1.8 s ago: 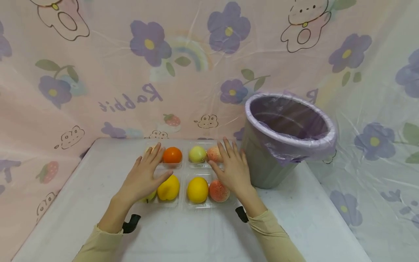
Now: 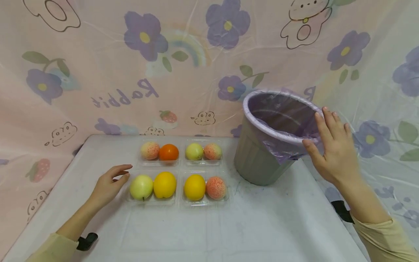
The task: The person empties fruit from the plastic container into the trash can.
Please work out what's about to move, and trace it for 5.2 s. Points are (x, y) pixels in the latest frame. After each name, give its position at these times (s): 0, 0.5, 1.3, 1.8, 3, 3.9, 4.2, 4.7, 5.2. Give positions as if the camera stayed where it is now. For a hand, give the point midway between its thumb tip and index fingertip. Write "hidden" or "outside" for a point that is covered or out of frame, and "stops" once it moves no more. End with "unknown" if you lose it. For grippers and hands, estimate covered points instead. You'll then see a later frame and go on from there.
clear plastic container: (153, 190) (153, 190) (153, 190) (153, 190) (154, 190) (151, 182) (156, 171) (178, 147) (209, 113)
pale green apple: (141, 187) (141, 187) (141, 187) (141, 187) (144, 188) (139, 179) (144, 170) (167, 144) (195, 114)
yellow round fruit: (164, 185) (164, 185) (164, 185) (164, 185) (165, 186) (163, 175) (167, 163) (189, 137) (221, 110)
left hand: (131, 171) (131, 176) (132, 176) (133, 176) (133, 176) (125, 167) (128, 157) (147, 130) (174, 97)

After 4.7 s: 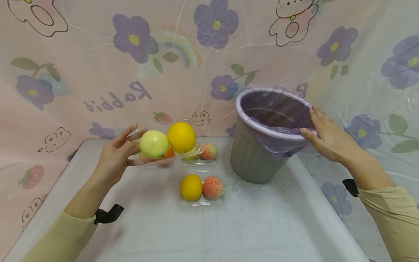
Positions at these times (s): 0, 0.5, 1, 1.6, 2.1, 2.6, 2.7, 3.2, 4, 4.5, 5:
clear plastic container: (168, 147) (198, 112) (228, 89) (265, 89) (276, 93) (276, 100) (276, 101) (273, 104) (273, 103) (270, 90) (249, 88)
pale green apple: (155, 145) (182, 114) (212, 91) (251, 88) (265, 91) (269, 101) (269, 103) (266, 109) hidden hidden hidden
yellow round fruit: (182, 138) (212, 109) (242, 87) (279, 89) (288, 93) (286, 102) (286, 103) (280, 109) hidden hidden hidden
left hand: (139, 132) (165, 98) (195, 73) (238, 67) (257, 69) (266, 75) (268, 77) (272, 85) (276, 83) (261, 71) (229, 73)

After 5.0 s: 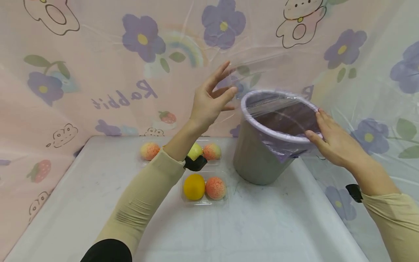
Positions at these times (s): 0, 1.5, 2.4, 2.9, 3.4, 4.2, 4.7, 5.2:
clear plastic container: (255, 89) (157, 151) (146, 189) (146, 192) stops
left hand: (235, 74) (138, 138) (126, 171) (127, 175) (126, 177) (122, 169) (129, 149) (138, 145)

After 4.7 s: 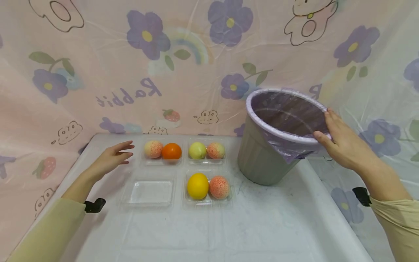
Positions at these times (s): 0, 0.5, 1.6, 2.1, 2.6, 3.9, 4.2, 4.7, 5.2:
clear plastic container: (162, 152) (162, 152) (162, 152) (162, 153) (159, 149) (170, 126) (184, 120) (207, 101) (238, 87)
pale pink peach: (153, 149) (153, 149) (153, 149) (153, 150) (150, 146) (157, 123) (170, 118) (192, 101) (222, 88)
orange tangerine: (172, 151) (172, 151) (171, 153) (170, 153) (168, 147) (182, 120) (197, 115) (221, 98) (253, 85)
left hand: (132, 148) (142, 143) (146, 144) (147, 145) (143, 139) (144, 115) (155, 110) (177, 90) (207, 77)

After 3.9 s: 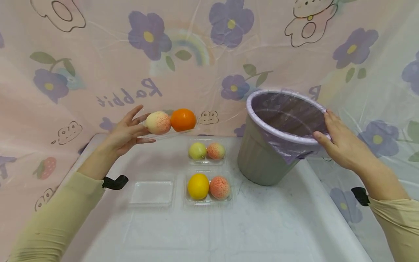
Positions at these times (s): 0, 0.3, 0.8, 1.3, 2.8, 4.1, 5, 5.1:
clear plastic container: (171, 127) (185, 120) (208, 101) (239, 87) (281, 89) (281, 93) (278, 87) (276, 85)
pale pink peach: (158, 123) (171, 118) (193, 101) (222, 89) (271, 92) (277, 98) hidden hidden
orange tangerine: (183, 120) (198, 115) (222, 99) (254, 86) (294, 94) (294, 97) hidden hidden
left hand: (145, 116) (157, 110) (179, 90) (209, 78) (266, 73) (278, 80) (268, 76) (264, 75)

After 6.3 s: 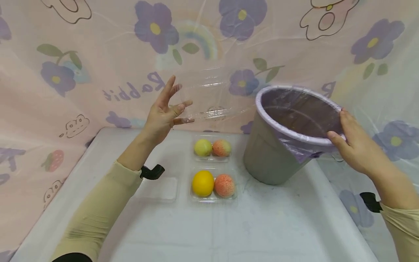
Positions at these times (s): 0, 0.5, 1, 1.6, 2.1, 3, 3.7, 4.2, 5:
clear plastic container: (204, 95) (175, 121) (166, 136) (165, 149) (164, 154) stops
left hand: (180, 90) (158, 109) (148, 125) (146, 137) (142, 143) (142, 148) (131, 139) (150, 144) (190, 169)

